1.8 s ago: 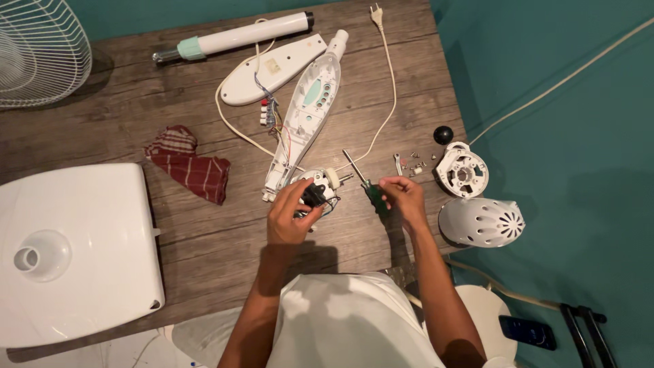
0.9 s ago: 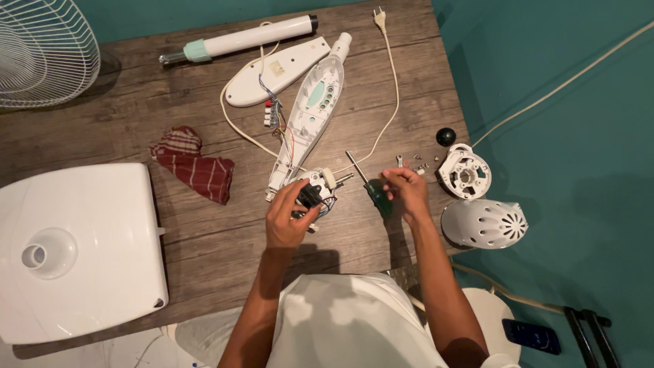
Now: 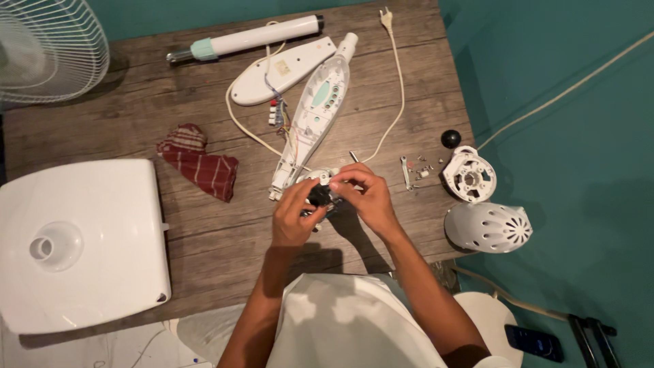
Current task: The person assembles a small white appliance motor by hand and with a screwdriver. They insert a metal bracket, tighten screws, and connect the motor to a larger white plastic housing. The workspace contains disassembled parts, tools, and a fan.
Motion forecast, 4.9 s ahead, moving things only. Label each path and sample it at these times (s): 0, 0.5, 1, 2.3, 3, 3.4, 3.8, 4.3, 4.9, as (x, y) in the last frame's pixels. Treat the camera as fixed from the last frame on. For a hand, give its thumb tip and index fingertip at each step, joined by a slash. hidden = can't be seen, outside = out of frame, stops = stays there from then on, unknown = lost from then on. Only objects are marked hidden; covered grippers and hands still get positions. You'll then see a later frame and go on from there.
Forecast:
metal fan motor with black capacitor: (323, 192) (325, 194) (323, 193) (314, 193) (316, 193) (315, 192) (315, 192) (311, 190) (308, 177)
left hand: (325, 205)/(317, 178) (330, 208)/(321, 179) (327, 206)/(318, 178) (304, 197)/(304, 172) (306, 197)/(306, 173) (307, 199)/(307, 172) (310, 197)/(308, 171) (307, 194)/(303, 166) (303, 167)/(301, 151)
right hand: (334, 185)/(333, 182) (340, 190)/(340, 187) (339, 188)/(335, 175) (320, 208)/(312, 179) (324, 207)/(313, 177) (325, 207)/(314, 177) (327, 206)/(316, 176) (325, 201)/(309, 176) (319, 186)/(312, 156)

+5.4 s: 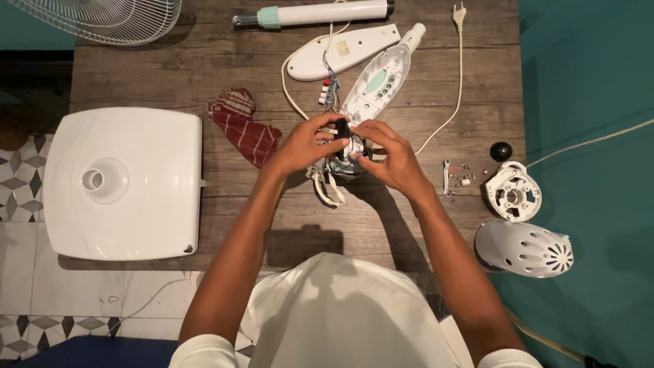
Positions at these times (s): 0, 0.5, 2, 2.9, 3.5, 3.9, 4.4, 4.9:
metal fan motor with black capacitor: (348, 154) (346, 158) (349, 173) (349, 172) (349, 169) stops
green-handled screwdriver: hidden hidden (406, 143) (398, 142) (360, 122) (363, 111) (353, 118) (360, 120)
left hand: (345, 143)/(347, 120) (351, 153)/(349, 126) (353, 175)/(350, 146) (352, 174)/(352, 145) (353, 171)/(347, 141) (352, 170)/(346, 138) (356, 171)/(350, 141) (351, 173)/(345, 132)
right hand: (356, 159)/(354, 128) (356, 165)/(355, 134) (405, 140)/(422, 127) (388, 140)/(407, 126) (348, 139)/(347, 107) (352, 124)/(368, 87) (351, 136)/(342, 96) (351, 135)/(364, 104)

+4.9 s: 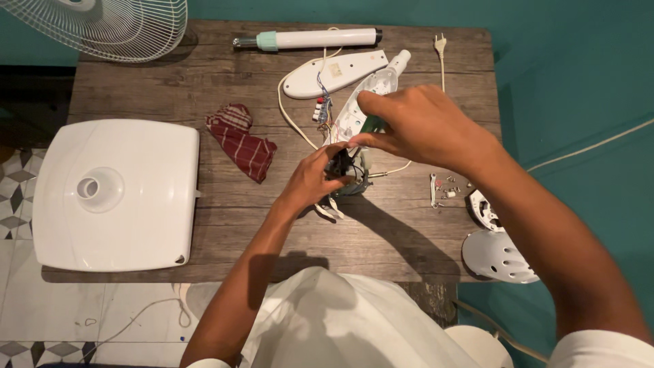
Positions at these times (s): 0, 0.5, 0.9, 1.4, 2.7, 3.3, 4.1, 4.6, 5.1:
metal fan motor with black capacitor: (349, 173) (346, 177) (350, 178) (347, 177) (359, 173) (374, 182) (372, 178) (368, 179) (381, 185)
green-handled screwdriver: (370, 127) (363, 136) (374, 127) (366, 123) (397, 148) (412, 166) (396, 164) (408, 160) (419, 168)
left hand: (352, 180)/(347, 141) (350, 185)/(338, 155) (355, 186)/(348, 155) (348, 181)/(343, 153) (369, 178)/(363, 153) (380, 187)/(379, 164) (382, 186)/(379, 160) (376, 186)/(377, 159) (396, 195)/(392, 167)
right hand: (360, 141)/(373, 113) (362, 149)/(358, 126) (370, 137)/(378, 111) (360, 136)/(361, 107) (418, 147)/(406, 139) (448, 165)/(429, 152) (426, 167)/(436, 168) (420, 176)/(440, 165) (424, 184)/(444, 167)

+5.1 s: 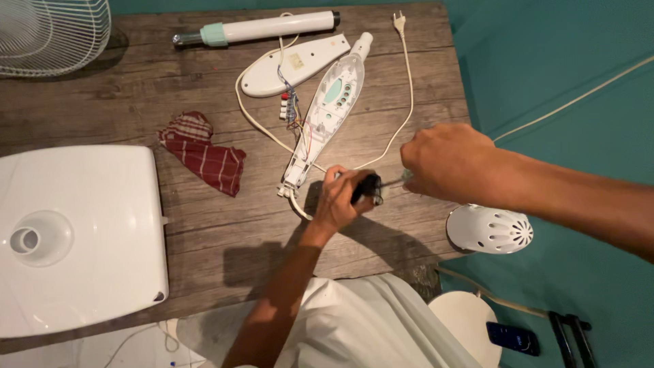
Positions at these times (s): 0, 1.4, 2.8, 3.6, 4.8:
metal fan motor with black capacitor: (361, 190) (320, 176) (330, 175) (331, 207) (283, 213)
green-handled screwdriver: (405, 179) (371, 173) stops
left hand: (378, 199)/(371, 171) (323, 181)/(309, 162) (291, 192)/(282, 174) (304, 202)/(321, 202) (242, 205)/(248, 200)
right hand: (410, 192)/(426, 172) (348, 208)/(353, 159) (325, 209)/(336, 164) (327, 241)/(342, 185) (262, 245)/(286, 199)

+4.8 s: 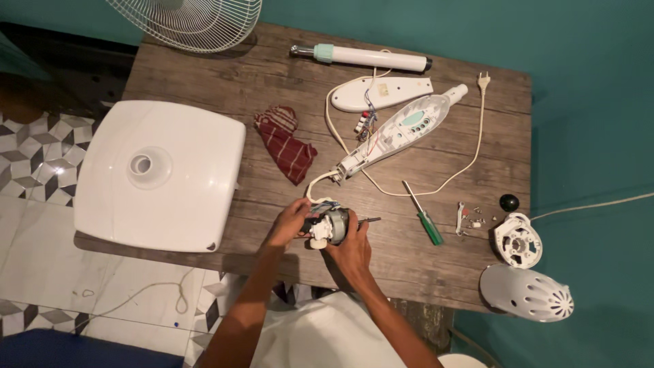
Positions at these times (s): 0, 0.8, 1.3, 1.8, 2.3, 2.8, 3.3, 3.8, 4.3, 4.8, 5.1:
metal fan motor with black capacitor: (331, 226) (318, 216) (323, 218) (323, 218) (323, 218) (323, 218) (323, 218) (323, 218) (323, 218) (323, 218) (317, 210)
long white housing with mint control panel: (402, 130) (402, 130) (402, 130) (402, 130) (402, 130) (403, 123) (410, 134) (418, 137) stops
left hand: (308, 204)/(312, 201) (286, 229)/(286, 226) (274, 235)/(275, 250) (287, 222)/(292, 227) (349, 175)/(345, 169) (367, 158)/(362, 139) (344, 169)/(344, 144) (356, 167)/(341, 137) (374, 154)/(367, 133) (304, 175)/(287, 173) (346, 199)/(307, 209)
right hand: (319, 243)/(352, 209) (300, 232)/(329, 212) (321, 264)/(324, 257) (348, 255)/(347, 251) (385, 186)/(388, 187) (378, 138)/(384, 138) (390, 137)/(395, 141) (404, 131)/(405, 137) (423, 132)/(428, 135) (383, 148)/(384, 144) (382, 156)/(380, 152)

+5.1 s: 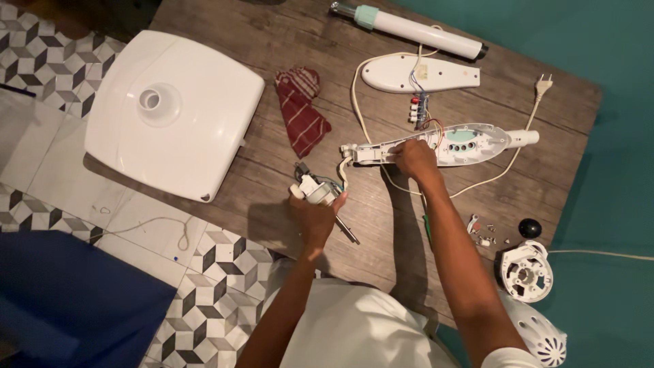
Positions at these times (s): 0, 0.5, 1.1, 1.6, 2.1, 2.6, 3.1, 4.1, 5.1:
metal fan motor with black capacitor: (318, 193) (328, 188) (314, 173) (302, 169) (313, 181) (313, 185) (319, 175) (303, 179) (300, 163)
long white housing with mint control panel: (442, 145) (442, 144) (446, 147) (441, 156) (441, 159) (441, 158) (439, 162) stops
left hand: (343, 195)/(301, 194) (324, 222)/(312, 169) (331, 198)/(297, 173) (294, 182)/(296, 173) (286, 180)/(311, 176) (285, 182)/(315, 181) (292, 176)/(317, 171) (282, 177)/(289, 172) (298, 190)/(291, 187)
right hand: (394, 157)/(393, 152) (397, 170)/(397, 166) (392, 196)/(396, 174) (382, 190)/(391, 176) (380, 190)/(388, 178) (380, 188)/(389, 176) (380, 187)/(387, 175) (379, 186)/(386, 175) (382, 187)/(388, 169)

